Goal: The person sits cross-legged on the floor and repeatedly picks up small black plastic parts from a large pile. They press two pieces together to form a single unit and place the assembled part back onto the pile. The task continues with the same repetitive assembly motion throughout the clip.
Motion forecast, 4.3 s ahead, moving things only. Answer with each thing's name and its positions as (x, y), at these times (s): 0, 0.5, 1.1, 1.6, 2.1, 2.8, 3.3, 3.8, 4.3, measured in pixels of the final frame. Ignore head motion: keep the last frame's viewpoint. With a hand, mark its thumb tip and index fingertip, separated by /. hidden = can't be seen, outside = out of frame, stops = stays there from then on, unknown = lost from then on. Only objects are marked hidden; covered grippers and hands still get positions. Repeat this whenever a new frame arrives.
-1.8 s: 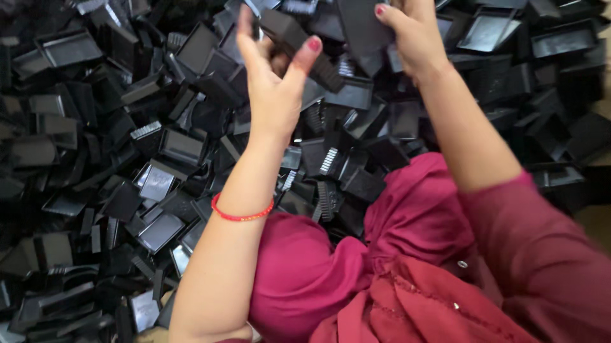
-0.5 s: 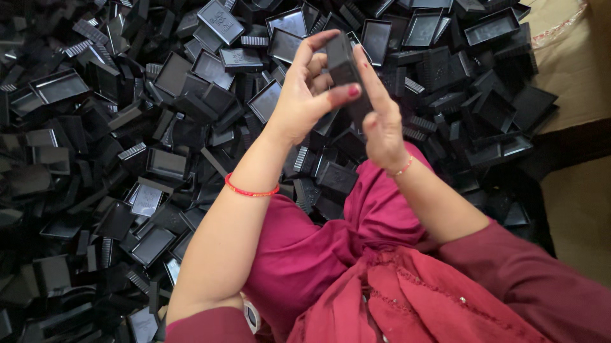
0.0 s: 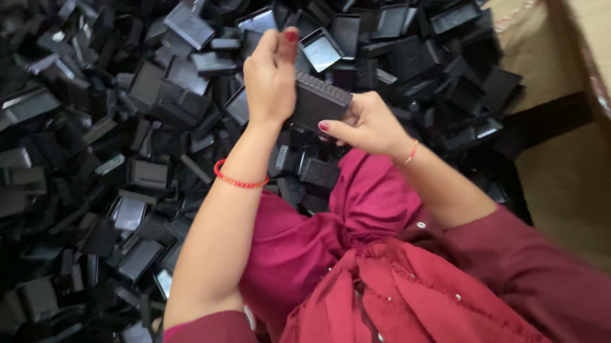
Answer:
black ribbed plastic case half: hidden hidden (290, 92) (194, 73) (213, 89) (280, 76) (284, 82) (311, 84) hidden
black smooth plastic lid: hidden hidden hidden hidden hidden (296, 70) (296, 74) (305, 102) hidden
left hand: (286, 37)/(285, 44) (227, 36)/(248, 19) (228, 77)/(213, 63) (219, 81)/(173, 60) (231, 94)/(171, 65) (293, 91)/(257, 38) (287, 88)/(261, 44) (262, 44)/(279, 48) (229, 40)/(255, 29)

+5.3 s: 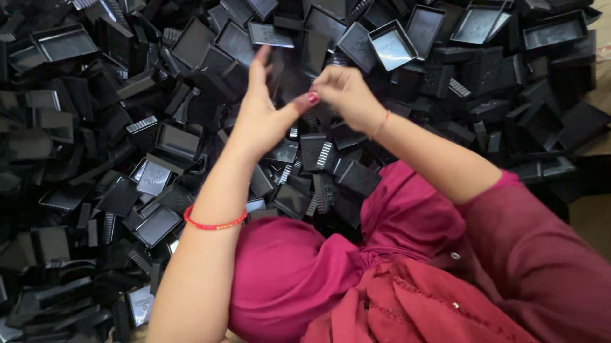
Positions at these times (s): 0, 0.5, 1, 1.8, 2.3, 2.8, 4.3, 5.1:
black ribbed plastic case half: (289, 81) (273, 82) (286, 75) (351, 75) (352, 77) (358, 82) hidden hidden
black smooth plastic lid: hidden hidden (346, 13) (371, 63) (387, 72) (377, 73) hidden hidden
left hand: (309, 94)/(266, 40) (303, 101)/(248, 51) (318, 86)/(261, 42) (364, 86)/(343, 25) (368, 80)/(341, 26) (373, 95)/(353, 29) outside/(324, 6) (316, 59)/(300, 44)

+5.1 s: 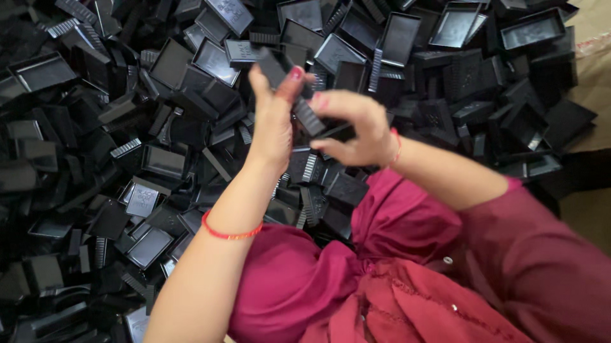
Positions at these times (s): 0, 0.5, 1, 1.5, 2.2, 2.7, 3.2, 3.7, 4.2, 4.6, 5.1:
black ribbed plastic case half: (290, 91) (259, 116) (270, 85) (327, 76) (338, 86) (355, 115) hidden hidden hidden hidden hidden
black smooth plastic lid: hidden hidden (354, 26) (346, 67) (360, 84) (346, 136) hidden hidden hidden hidden hidden
black smooth plastic lid: hidden hidden hidden hidden hidden (392, 70) (392, 70) (385, 63) (337, 75) (311, 81) (343, 92)
black ribbed plastic case half: hidden hidden hidden hidden hidden hidden hidden hidden hidden (349, 38) (351, 53)
left hand: (292, 75)/(278, 58) (220, 93)/(241, 66) (255, 61)/(250, 38) (337, 91)/(314, 33) (347, 103)/(319, 32) (329, 53)/(321, 71) (286, 30)/(325, 25) (317, 66)/(312, 57) (343, 76)/(316, 34) (321, 86)/(297, 38) (335, 78)/(315, 35)

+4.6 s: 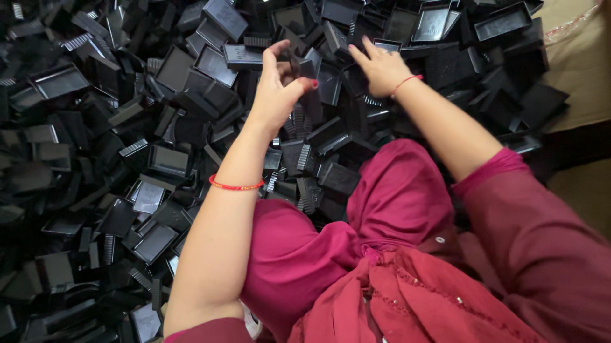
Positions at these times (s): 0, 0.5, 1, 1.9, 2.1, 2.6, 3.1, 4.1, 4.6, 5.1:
black smooth plastic lid: (302, 76) (330, 82) (323, 77) hidden hidden hidden hidden hidden hidden hidden
black ribbed plastic case half: (338, 43) (337, 51) (338, 70) hidden hidden hidden hidden hidden hidden hidden
black glossy plastic tray: hidden hidden hidden (354, 80) (354, 80) (312, 73) hidden hidden hidden hidden
black ribbed plastic case half: hidden hidden hidden hidden hidden hidden (151, 90) (183, 101) (280, 93) (287, 88)
black smooth plastic lid: hidden hidden hidden hidden hidden hidden hidden hidden (301, 71) (308, 84)
left hand: (313, 83)/(289, 42) (323, 73)/(304, 37) (329, 65)/(306, 37) (277, 34)/(303, 33) (240, 49)/(270, 53) (245, 67)/(248, 65) (136, 88)/(113, 77) (151, 94)/(139, 78) (286, 99)/(258, 60) (299, 102)/(277, 59)
right hand: (369, 82)/(349, 43) (355, 65)/(362, 56) (337, 100)/(340, 61) unknown

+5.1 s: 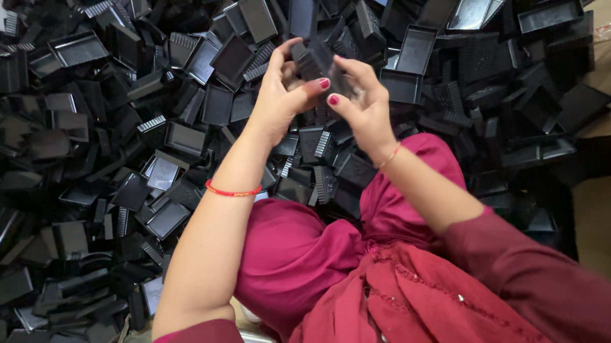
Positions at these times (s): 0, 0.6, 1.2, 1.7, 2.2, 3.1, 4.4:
black ribbed plastic case half: (311, 71) (327, 79) (334, 72) (385, 45) hidden hidden hidden
black smooth plastic lid: (333, 69) (350, 70) (349, 69) (377, 73) hidden hidden hidden
left hand: (323, 87)/(302, 40) (335, 90)/(312, 41) (343, 85)/(323, 37) (346, 18)/(344, 10) outside (281, 87)/(273, 75) (349, 90)/(322, 41)
right hand: (333, 99)/(340, 54) (361, 85)/(354, 55) (354, 99)/(350, 55) (405, 75)/(403, 74) outside (311, 71)/(311, 64) (360, 82)/(351, 48)

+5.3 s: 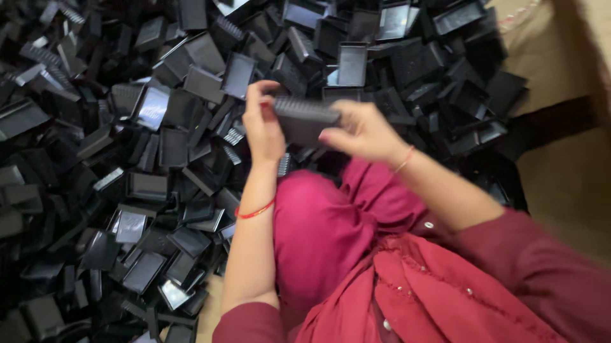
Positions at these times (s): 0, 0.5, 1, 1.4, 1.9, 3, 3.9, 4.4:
black smooth plastic lid: (239, 74) (239, 74) (239, 74) (242, 68) (280, 83) (287, 121) (285, 159) (291, 148)
black ribbed plastic case half: hidden hidden (294, 79) (338, 107) (304, 87) (298, 112) (287, 148) (292, 131)
left hand: (261, 98)/(272, 90) (207, 114)/(227, 107) (234, 136)/(231, 136) (262, 82)/(230, 56) (296, 104)/(286, 75) (301, 126)/(271, 93) (234, 106)/(256, 124) (247, 103)/(267, 115)
right hand: (324, 136)/(318, 120) (411, 36)/(409, 26) (293, 102)/(293, 56) (333, 92)/(325, 97) (303, 102)/(309, 65) (308, 137)/(287, 88) (295, 166)/(288, 141) (303, 156)/(304, 141)

